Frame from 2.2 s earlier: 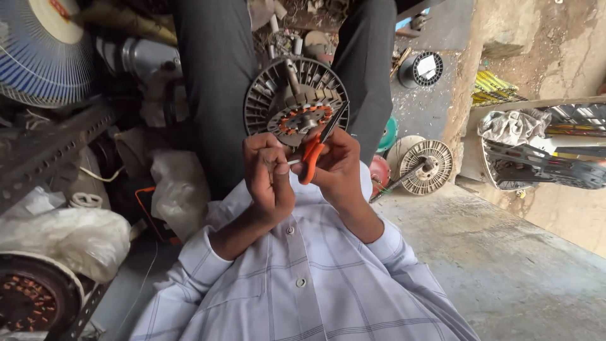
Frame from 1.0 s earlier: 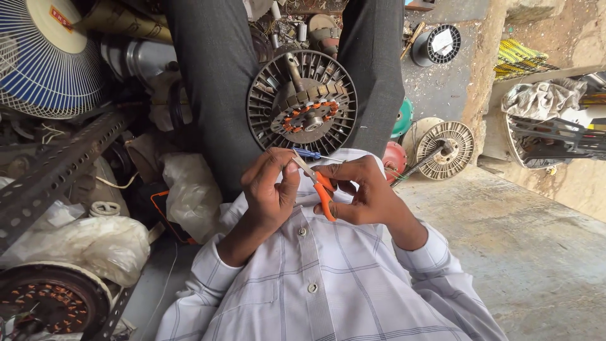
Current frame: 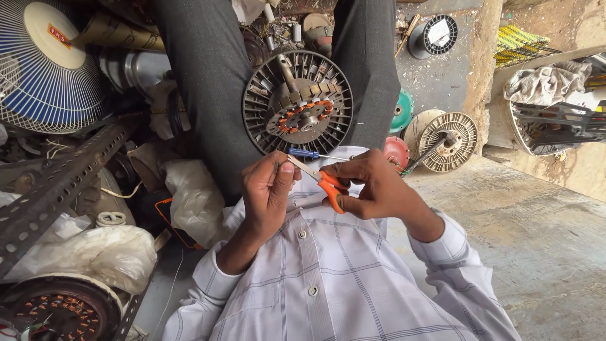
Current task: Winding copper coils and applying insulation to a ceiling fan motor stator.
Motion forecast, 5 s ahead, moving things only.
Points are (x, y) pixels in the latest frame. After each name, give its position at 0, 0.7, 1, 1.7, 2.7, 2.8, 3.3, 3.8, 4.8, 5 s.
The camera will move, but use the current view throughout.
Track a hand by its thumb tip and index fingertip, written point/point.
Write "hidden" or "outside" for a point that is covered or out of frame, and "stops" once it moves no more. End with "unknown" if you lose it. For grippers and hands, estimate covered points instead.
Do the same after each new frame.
orange-handled scissors: (325, 182) (384, 143) (392, 147) (397, 144) (304, 154) (305, 155) (332, 157) (316, 169) stops
left hand: (289, 163)/(294, 174) (262, 144)/(263, 134) (250, 117)/(249, 107) (267, 92)/(263, 84) (292, 170)/(288, 165) (290, 168)/(289, 167) (288, 138)/(290, 136) (289, 140)/(292, 140) (292, 140)/(299, 143) (291, 139)/(299, 143)
right hand: (339, 203)/(321, 172) (363, 155)/(371, 132) (364, 149)/(373, 128) (367, 145)/(378, 119) (300, 173)/(308, 159) (302, 177)/(307, 164) (316, 196)/(318, 162) (314, 201)/(307, 160) (322, 195)/(311, 163) (325, 193)/(311, 165)

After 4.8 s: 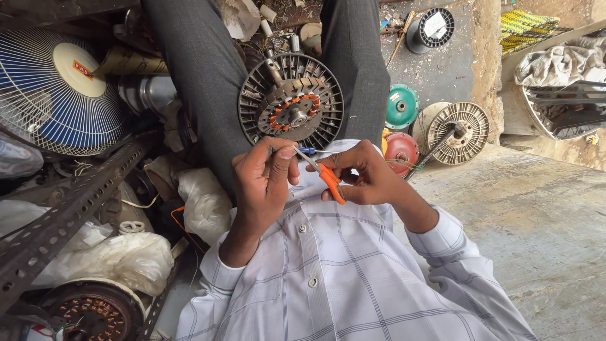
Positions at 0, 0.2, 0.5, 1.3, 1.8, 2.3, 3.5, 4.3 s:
orange-handled scissors: (325, 173) (324, 173) (324, 173) (350, 113) (345, 143) (351, 125) stops
fan stator with copper coils and shaft: (292, 109) (292, 109) (292, 109) (292, 109) (292, 109) (292, 109) (284, 114) (279, 111)
left hand: (289, 148)/(297, 150) (288, 147)/(297, 150) (291, 146)/(295, 158) (273, 155)/(268, 157) (272, 158)/(268, 161) (285, 161)/(279, 163) (280, 127)/(279, 117) (280, 123)/(279, 110)
right hand: (325, 198)/(312, 169) (327, 196)/(312, 170) (331, 189)/(314, 167) (342, 130)/(350, 112) (330, 146)/(332, 132) (285, 162)/(290, 154) (295, 121)/(289, 116) (290, 117)/(280, 111)

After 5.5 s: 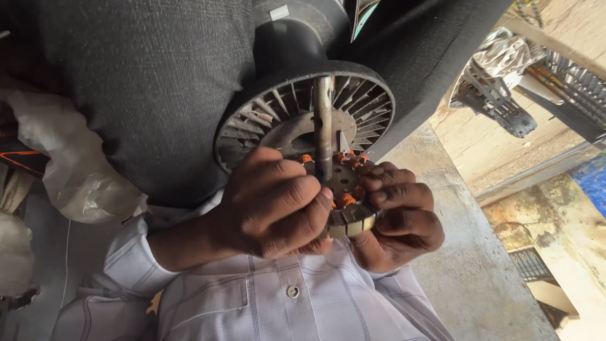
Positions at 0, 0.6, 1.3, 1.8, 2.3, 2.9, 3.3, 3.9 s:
fan stator with copper coils and shaft: (331, 194) (337, 199) (345, 228) stops
left hand: (339, 235)/(325, 200) (348, 242)/(336, 211) (253, 194)/(246, 195) (251, 205)/(250, 203) (238, 205)/(245, 198) (242, 209)/(234, 203) (245, 215)/(242, 207) (242, 200)/(237, 200)
right hand: (347, 230)/(380, 224) (335, 232)/(369, 242) (405, 276)/(407, 263) (292, 251)/(304, 253) (300, 238)/(307, 240) (276, 233)/(280, 230) (270, 222)/(274, 216) (264, 221)/(264, 215)

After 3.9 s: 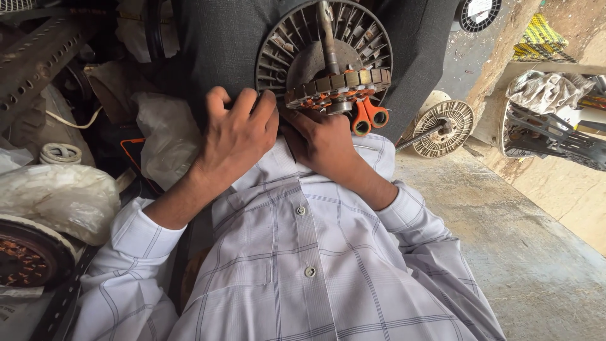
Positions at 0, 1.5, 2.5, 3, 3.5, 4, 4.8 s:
fan stator with copper coils and shaft: (337, 89) (320, 85) (329, 79) (328, 75) (328, 79) (324, 85) (327, 76)
left hand: (267, 110)/(264, 113) (310, 92)/(310, 70) (319, 90)/(317, 75) (321, 89)/(316, 76) (321, 91)/(319, 75) (330, 90)/(320, 69) (327, 65)/(331, 61)
right hand: (285, 130)/(280, 108) (344, 91)/(343, 92) (351, 97)/(352, 86) (342, 93)/(345, 80) (338, 93)/(342, 77) (340, 93)/(359, 93) (342, 84)/(363, 83)

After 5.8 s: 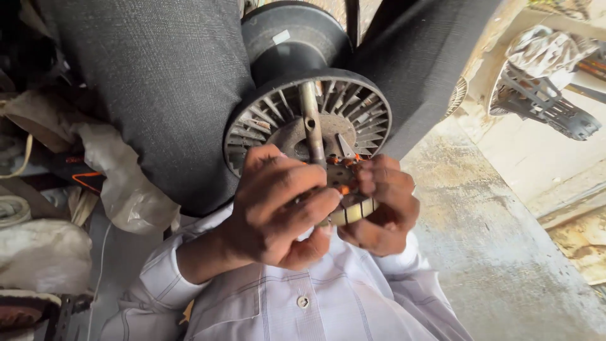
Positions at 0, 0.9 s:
fan stator with copper coils and shaft: (327, 188) (361, 280)
left hand: (331, 221)/(333, 191) (351, 297)/(336, 262)
right hand: (323, 223)/(345, 220) (325, 241)/(319, 233)

